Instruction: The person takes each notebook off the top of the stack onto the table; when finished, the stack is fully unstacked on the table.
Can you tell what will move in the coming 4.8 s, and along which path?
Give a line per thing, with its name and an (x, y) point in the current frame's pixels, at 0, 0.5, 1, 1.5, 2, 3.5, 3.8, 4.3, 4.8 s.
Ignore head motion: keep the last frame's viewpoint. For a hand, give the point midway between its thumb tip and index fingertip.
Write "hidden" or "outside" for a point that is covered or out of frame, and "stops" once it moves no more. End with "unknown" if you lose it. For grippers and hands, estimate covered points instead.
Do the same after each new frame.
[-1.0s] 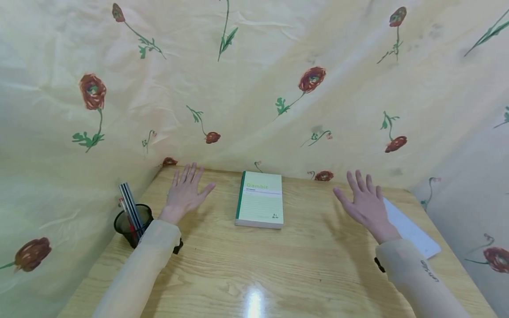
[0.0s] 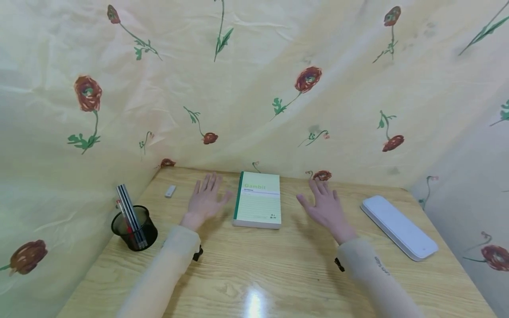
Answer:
green Gambit notebook: (258, 197) (258, 197) (258, 197) (258, 197) (259, 198) (257, 196) (249, 194) (233, 189) (217, 189)
left hand: (234, 184) (246, 191) (250, 194) (250, 199) (250, 202) (244, 202) (236, 201) (222, 196) (205, 195)
right hand: (312, 188) (298, 194) (289, 199) (286, 204) stops

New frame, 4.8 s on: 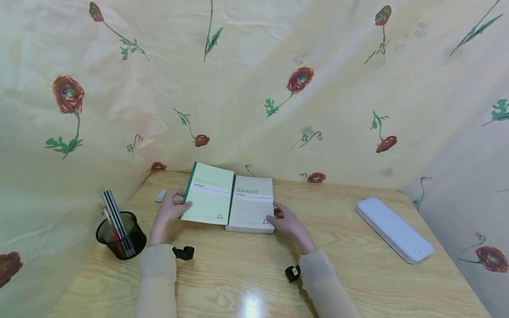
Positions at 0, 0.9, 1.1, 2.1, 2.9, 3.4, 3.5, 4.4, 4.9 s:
green Gambit notebook: (208, 193) (204, 200) stops
left hand: (196, 199) (191, 205) (191, 206) (190, 209) (187, 208) (197, 194) (205, 194) (235, 204) (239, 208)

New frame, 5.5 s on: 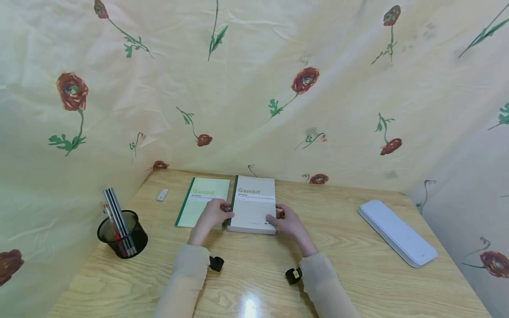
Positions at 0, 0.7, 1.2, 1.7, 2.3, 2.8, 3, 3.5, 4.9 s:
gray Gambit notebook: (254, 202) (254, 202) (256, 203) (258, 203) (260, 203) (267, 203) (270, 203) (280, 201) (301, 206)
right hand: (280, 211) (279, 214) (282, 213) (284, 213) (287, 214) (293, 213) (296, 213) (306, 210) (328, 215)

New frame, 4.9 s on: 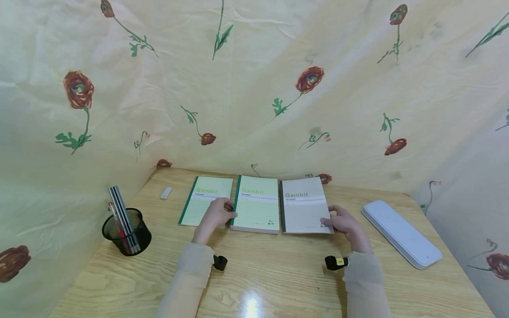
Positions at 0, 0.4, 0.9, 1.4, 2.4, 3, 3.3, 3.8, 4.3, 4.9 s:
right hand: (332, 215) (331, 218) (331, 223) (331, 223) (331, 223) (329, 211) (316, 207) (299, 206) (289, 209) (284, 213)

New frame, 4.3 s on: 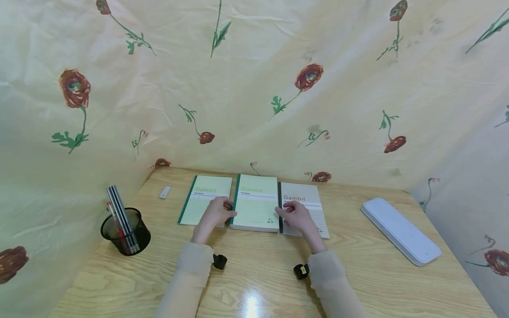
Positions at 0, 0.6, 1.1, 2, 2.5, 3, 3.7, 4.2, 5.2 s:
green Gambit notebook: (256, 201) (256, 201) (256, 201) (258, 202) (259, 201) (263, 201) (275, 200) (292, 199) (337, 212)
right hand: (288, 208) (284, 212) (282, 214) (284, 214) (287, 212) (292, 211) (304, 207) (322, 207) (368, 225)

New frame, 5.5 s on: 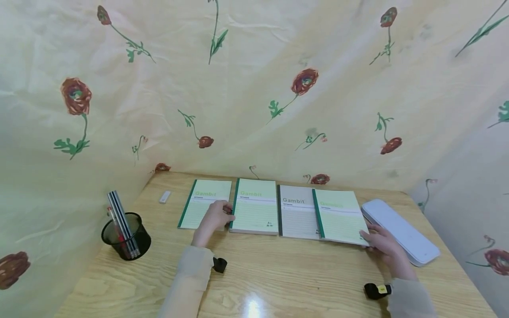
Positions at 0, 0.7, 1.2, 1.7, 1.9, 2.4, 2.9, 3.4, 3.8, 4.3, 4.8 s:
right hand: (372, 228) (377, 230) (381, 231) (378, 236) (378, 237) (378, 238) (382, 234) (355, 220) (323, 212) (293, 214) (282, 215)

